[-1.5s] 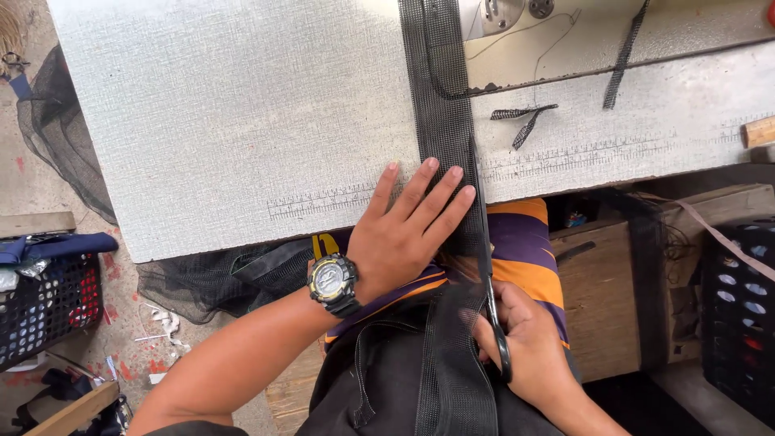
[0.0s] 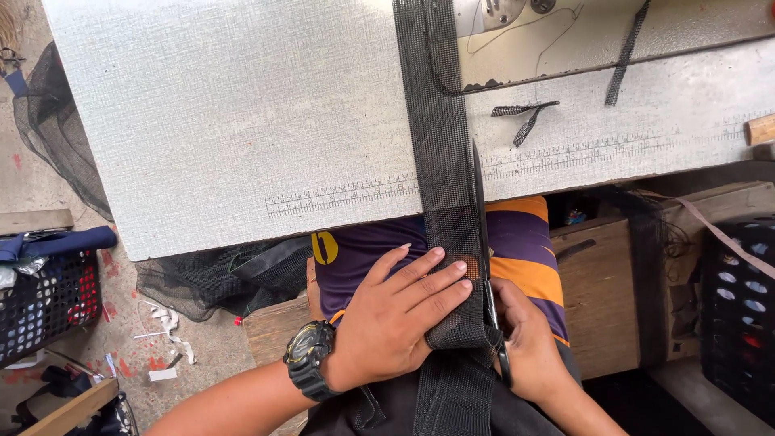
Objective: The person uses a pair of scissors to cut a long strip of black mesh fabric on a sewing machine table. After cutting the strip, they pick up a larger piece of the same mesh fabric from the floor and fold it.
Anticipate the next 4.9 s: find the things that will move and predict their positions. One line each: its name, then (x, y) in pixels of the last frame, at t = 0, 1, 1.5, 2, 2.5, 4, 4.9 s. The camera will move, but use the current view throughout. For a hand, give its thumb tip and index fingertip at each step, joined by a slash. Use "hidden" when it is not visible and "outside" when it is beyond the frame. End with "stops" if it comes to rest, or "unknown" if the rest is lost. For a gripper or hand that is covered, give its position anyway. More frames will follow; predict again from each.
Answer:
left hand: (429, 324)/(468, 286) (440, 213)/(465, 179) (450, 276)/(472, 237) (438, 287)/(478, 250) (439, 323)/(484, 287) (449, 302)/(474, 264) (452, 249)/(474, 215)
right hand: (461, 334)/(469, 285) (466, 316)/(471, 301) (464, 327)/(471, 290) (460, 324)/(471, 290) (464, 317)/(471, 275) (460, 316)/(468, 285) (463, 312)/(469, 286)

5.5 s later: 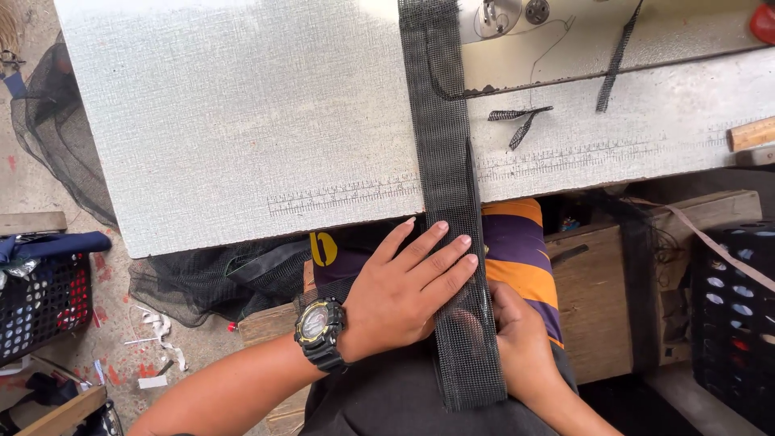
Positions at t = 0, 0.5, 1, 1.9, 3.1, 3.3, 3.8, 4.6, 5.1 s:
left hand: (447, 297)/(472, 261) (441, 341)/(477, 310) (432, 226)/(464, 198) (432, 249)/(467, 210) (437, 286)/(468, 247) (439, 286)/(471, 247) (444, 230)/(470, 203) (447, 269)/(470, 235) (441, 293)/(473, 255)
right hand: (457, 315)/(465, 291) (460, 315)/(465, 280) (458, 326)/(460, 286) (456, 318)/(462, 288) (453, 309)/(467, 274) (457, 308)/(468, 286) (457, 310)/(467, 278) (455, 312)/(468, 285) (461, 318)/(465, 290)

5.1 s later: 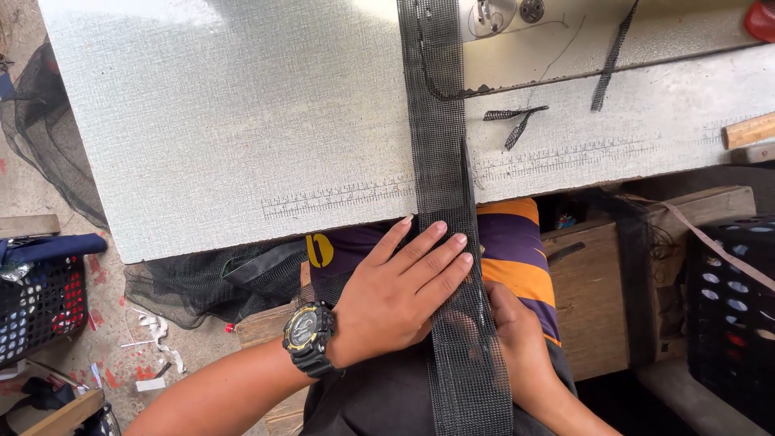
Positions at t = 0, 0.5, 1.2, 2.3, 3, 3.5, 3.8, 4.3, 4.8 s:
left hand: (437, 295)/(468, 256) (438, 279)/(466, 243) (434, 334)/(468, 293) (443, 287)/(473, 258) (446, 346)/(479, 313) (428, 231)/(460, 200) (438, 256)/(455, 219) (438, 287)/(456, 252) (439, 321)/(459, 282)
right hand: (457, 319)/(462, 290) (451, 306)/(465, 272) (454, 310)/(462, 273) (451, 313)/(467, 273) (460, 311)/(461, 289) (458, 313)/(462, 301) (453, 309)/(461, 283) (465, 315)/(467, 294) (452, 316)/(463, 275)

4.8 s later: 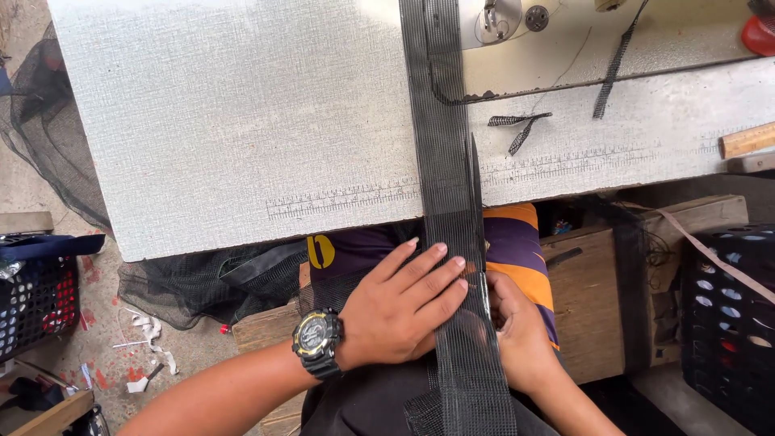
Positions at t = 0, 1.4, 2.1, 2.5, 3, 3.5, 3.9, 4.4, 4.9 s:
black-handled scissors: (482, 259) (501, 272) (515, 288) (493, 264) (488, 259) (487, 254) (485, 251) (483, 250) (484, 256)
long black mesh strip: (452, 218) (452, 218) (466, 214) (460, 212) stops
left hand: (443, 322)/(463, 284) (430, 222)/(463, 172) (434, 215)/(472, 177) (432, 231)/(470, 197) (432, 235)/(467, 201) (448, 267)/(471, 229) (445, 291)/(470, 252) (441, 309)/(469, 275) (450, 288)/(467, 248)
right hand: (455, 317)/(465, 277) (486, 333)/(485, 307) (509, 363)/(505, 336) (470, 323)/(475, 291) (462, 319)/(472, 295) (460, 304)/(472, 279) (457, 304)/(471, 271) (461, 303)/(466, 272) (462, 310)/(468, 293)

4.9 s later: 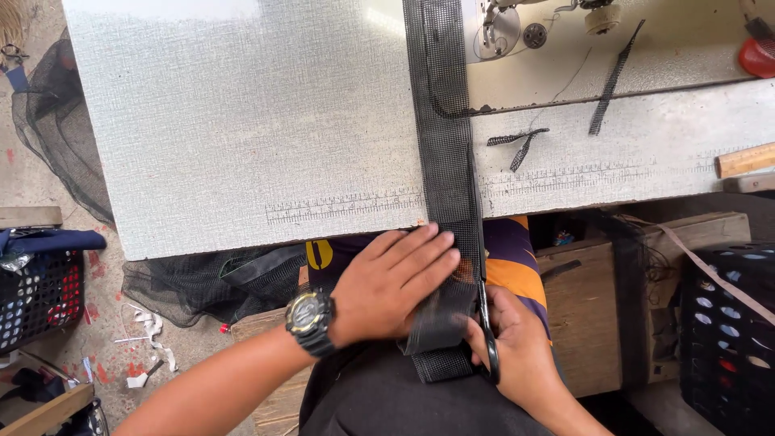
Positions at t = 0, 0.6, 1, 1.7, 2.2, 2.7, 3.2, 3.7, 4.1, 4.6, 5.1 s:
left hand: (444, 297)/(462, 258) (450, 274)/(474, 248) (456, 298)/(475, 269) (436, 279)/(469, 247) (447, 284)/(469, 254) (448, 321)/(474, 290) (445, 325)/(471, 296) (441, 258)/(466, 234) (451, 297)/(470, 269) (449, 337)/(476, 310) (438, 272)/(471, 246)
right hand: (457, 319)/(464, 302) (458, 313)/(467, 284) (458, 317)/(466, 292) (457, 334)/(460, 298) (457, 315)/(468, 285) (458, 317)/(468, 291) (458, 326)/(464, 293) (456, 315)/(470, 291) (454, 318)/(466, 284) (457, 318)/(466, 284) (456, 323)/(462, 295)

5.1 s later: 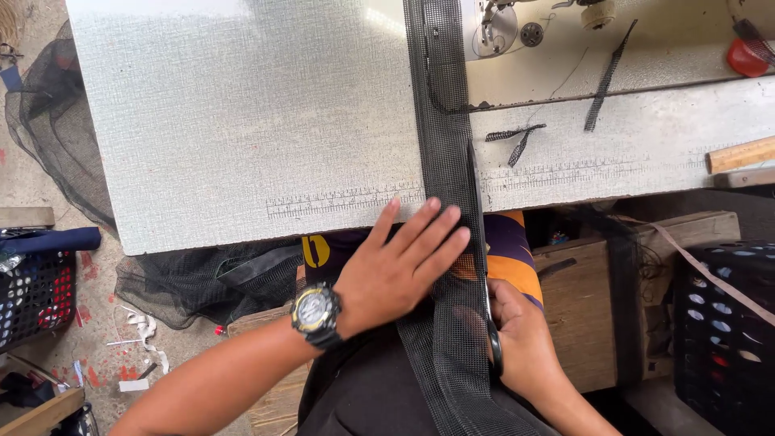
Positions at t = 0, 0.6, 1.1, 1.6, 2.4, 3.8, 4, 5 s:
left hand: (438, 266)/(470, 240) (441, 287)/(470, 264) (438, 316)/(471, 288) (447, 343)/(473, 310) (444, 278)/(469, 251) (438, 337)/(472, 314) (444, 337)/(473, 313) (452, 268)/(467, 233)
right hand: (455, 318)/(461, 290) (455, 306)/(466, 275) (456, 313)/(463, 284) (462, 315)/(463, 293) (453, 307)/(465, 279) (461, 322)/(466, 291) (460, 324)/(466, 295) (461, 321)/(469, 298)

